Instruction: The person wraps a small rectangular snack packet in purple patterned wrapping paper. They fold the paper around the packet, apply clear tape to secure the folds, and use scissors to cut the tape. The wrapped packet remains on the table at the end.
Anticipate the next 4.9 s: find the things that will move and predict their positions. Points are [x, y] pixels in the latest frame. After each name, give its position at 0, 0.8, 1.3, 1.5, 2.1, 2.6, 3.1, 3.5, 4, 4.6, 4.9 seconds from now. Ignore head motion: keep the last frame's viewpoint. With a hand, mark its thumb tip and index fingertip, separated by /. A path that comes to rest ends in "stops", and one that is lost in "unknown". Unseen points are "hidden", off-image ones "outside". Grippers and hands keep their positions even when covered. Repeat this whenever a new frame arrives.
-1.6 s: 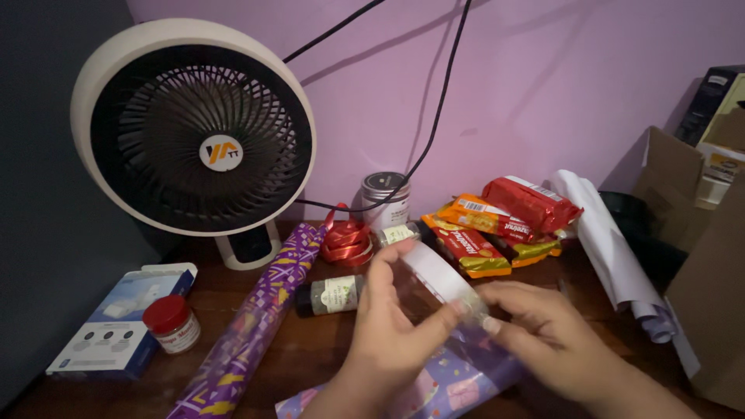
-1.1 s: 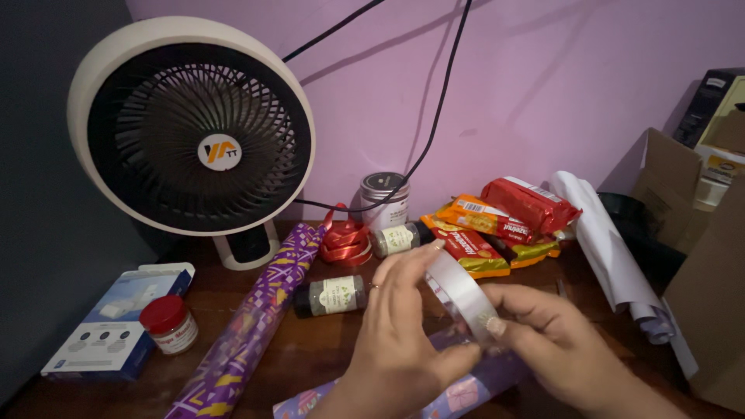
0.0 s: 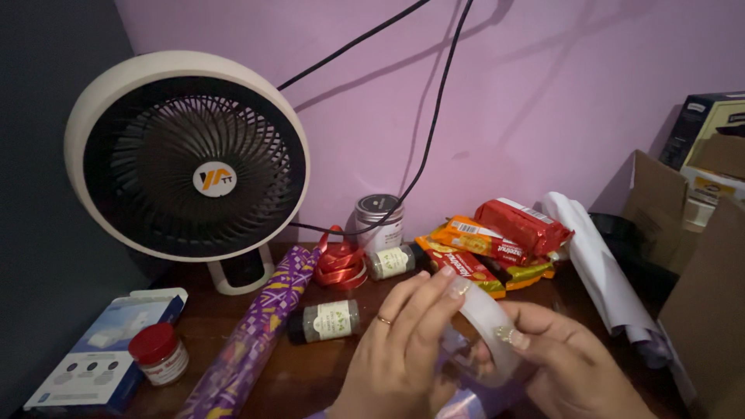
clear tape roll: [477, 332] [466, 324] [469, 330] [465, 339] [466, 350] [464, 356] [462, 362] [457, 362] [452, 364] [448, 298] [455, 337]
left hand: [460, 349]/[454, 285] [451, 349]/[422, 274] [446, 348]/[419, 272] [428, 316]/[436, 304] [442, 333]/[440, 314] [442, 344]/[444, 323] [428, 330]/[435, 322] [419, 322]/[433, 325] [415, 319]/[430, 322] [466, 348]/[439, 318] [484, 400]/[446, 287]
right hand: [515, 338]/[477, 322] [526, 347]/[482, 321] [514, 346]/[479, 330] [503, 356]/[473, 336] [500, 365]/[471, 340] [499, 367]/[476, 347] [495, 377]/[457, 354] [499, 374]/[451, 343] [492, 379]/[442, 348] [506, 301]/[467, 291] [481, 332]/[445, 333]

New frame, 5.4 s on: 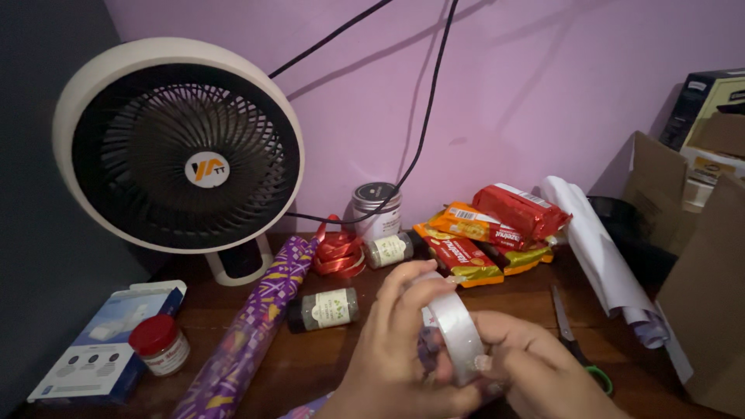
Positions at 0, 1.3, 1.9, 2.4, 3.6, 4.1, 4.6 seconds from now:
clear tape roll: [448, 331] [440, 331] [479, 305] [469, 302] [467, 312] stops
left hand: [488, 384]/[446, 282] [463, 382]/[437, 275] [480, 359]/[495, 350] [456, 334]/[459, 333] [456, 355]/[456, 338] [454, 364]/[459, 331] [469, 347]/[465, 341]
right hand: [489, 360]/[438, 341] [474, 351]/[441, 311] [510, 314]/[473, 301] [499, 303]/[468, 295] [510, 289]/[474, 282] [513, 287]/[477, 281] [521, 291]/[488, 287]

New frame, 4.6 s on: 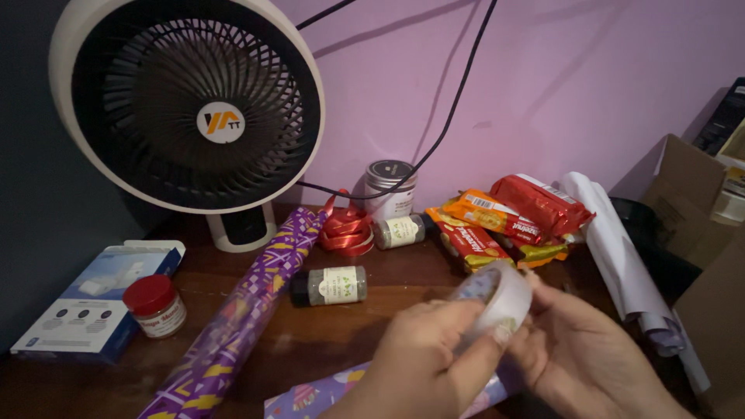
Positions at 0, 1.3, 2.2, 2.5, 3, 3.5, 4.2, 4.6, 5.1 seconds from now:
clear tape roll: [490, 306] [469, 339] [464, 325] [469, 329] [469, 333] [478, 328] [482, 324] [444, 266] [441, 272]
left hand: [499, 340]/[493, 333] [463, 307]/[447, 301] [440, 291]/[432, 297] [445, 295]/[436, 301] [472, 360]/[453, 350] [465, 353]/[463, 323] [467, 348]/[467, 329] [485, 323]/[477, 290] [488, 328]/[476, 277]
right hand: [544, 288]/[508, 280] [494, 358]/[474, 328] [487, 335]/[465, 313] [481, 336]/[462, 320] [500, 324]/[494, 290] [498, 318]/[498, 291] [508, 312]/[509, 282] [500, 307]/[484, 291] [504, 307]/[510, 274]

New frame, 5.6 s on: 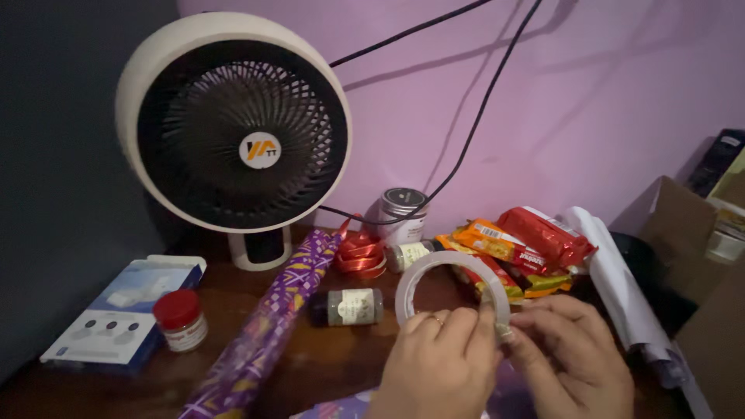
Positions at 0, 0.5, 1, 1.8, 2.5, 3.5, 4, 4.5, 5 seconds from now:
clear tape roll: [452, 300] [459, 306] [463, 305] [465, 306] [460, 307] [473, 298] [496, 304] [484, 320] [482, 373]
left hand: [494, 342]/[488, 303] [497, 372]/[491, 317] [502, 362]/[493, 316] [505, 366]/[495, 318] [500, 365]/[494, 317] [498, 369]/[496, 307] [507, 355]/[497, 309] [486, 339]/[447, 248] [484, 379]/[472, 349]
right hand: [511, 339]/[517, 320] [510, 344]/[517, 329] [512, 344]/[521, 326] [516, 345]/[527, 328] [511, 342]/[521, 327] [525, 327]/[497, 304] [538, 321]/[496, 303] [520, 352]/[498, 319] [509, 380]/[489, 365]

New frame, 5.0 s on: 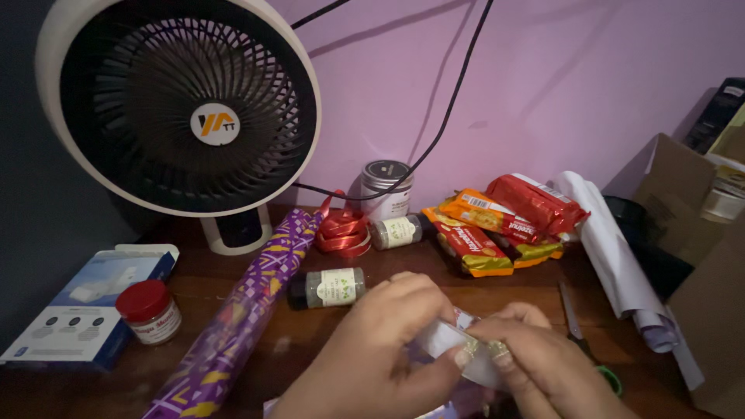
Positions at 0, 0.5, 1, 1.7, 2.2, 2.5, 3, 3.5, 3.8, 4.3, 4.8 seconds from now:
clear tape roll: [463, 353] [486, 353] [489, 357] [478, 359] [455, 313] [483, 339] [492, 372] [537, 378] [463, 294] [455, 283] [457, 284]
left hand: [462, 363]/[450, 330] [457, 349]/[462, 328] [460, 350]/[454, 341] [465, 364]/[449, 341] [418, 277]/[425, 301] [433, 294]/[453, 326] [469, 372]/[498, 354] [490, 364]/[486, 342] [422, 275]/[437, 281] [392, 258]/[426, 265] [395, 251]/[443, 266]
right hand: [494, 356]/[474, 341] [516, 342]/[492, 346] [515, 344]/[493, 348] [496, 367]/[475, 359] [489, 338]/[475, 281] [522, 290]/[485, 278] [495, 323]/[467, 319] [496, 326]/[467, 320] [512, 307]/[495, 260] [516, 276]/[484, 253] [520, 274]/[488, 275]

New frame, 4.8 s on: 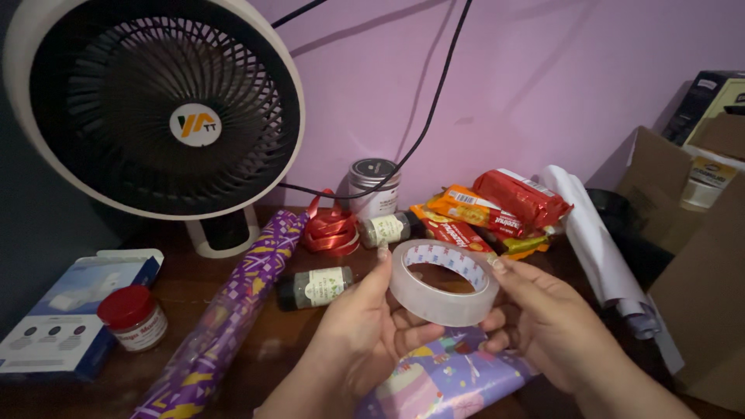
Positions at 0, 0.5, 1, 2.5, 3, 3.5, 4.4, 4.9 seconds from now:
left hand: [381, 251]/[429, 265] [371, 255]/[411, 262] [372, 251]/[416, 255] [451, 301]/[463, 271] [444, 314]/[455, 269] [444, 309]/[448, 279] [438, 235]/[432, 266] [444, 227]/[433, 266]
right hand: [505, 270]/[474, 272] [483, 334]/[455, 295] [493, 335]/[473, 299] [481, 285]/[451, 265] [478, 294]/[449, 272] [470, 291]/[442, 270] [454, 293]/[437, 280] [462, 289]/[447, 284]

